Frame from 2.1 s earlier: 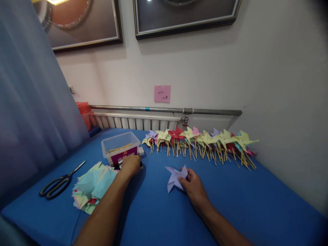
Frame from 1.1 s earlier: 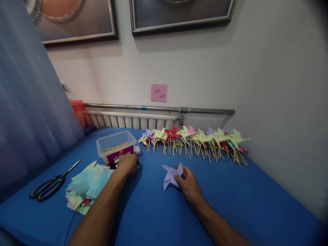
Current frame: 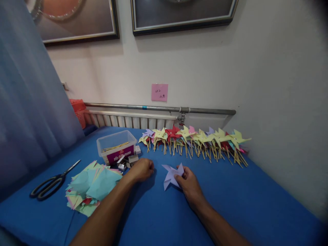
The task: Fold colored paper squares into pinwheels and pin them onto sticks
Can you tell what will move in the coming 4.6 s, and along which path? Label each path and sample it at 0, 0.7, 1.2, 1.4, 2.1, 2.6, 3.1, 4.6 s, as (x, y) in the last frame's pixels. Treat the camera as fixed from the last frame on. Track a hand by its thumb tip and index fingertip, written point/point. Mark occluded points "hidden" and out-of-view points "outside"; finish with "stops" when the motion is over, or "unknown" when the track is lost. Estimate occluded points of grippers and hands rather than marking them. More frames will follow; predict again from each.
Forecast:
lavender paper pinwheel: (173, 176) (173, 176) (173, 175) (173, 175) (174, 174) (177, 171) stops
small metal thumbtack: hidden (152, 174) (152, 175) (154, 175) (160, 174) hidden hidden hidden
left hand: (151, 172)/(152, 173) (149, 175)/(153, 176) (148, 175)/(154, 176) (149, 175)/(155, 175) (158, 175)/(160, 177) (174, 174)/(174, 175) stops

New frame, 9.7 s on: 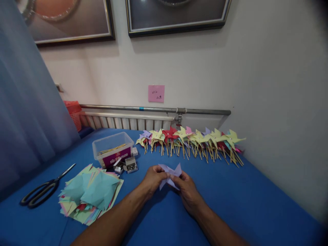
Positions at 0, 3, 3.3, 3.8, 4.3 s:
thin wooden stick: hidden hidden (147, 148) (158, 166) (162, 173)

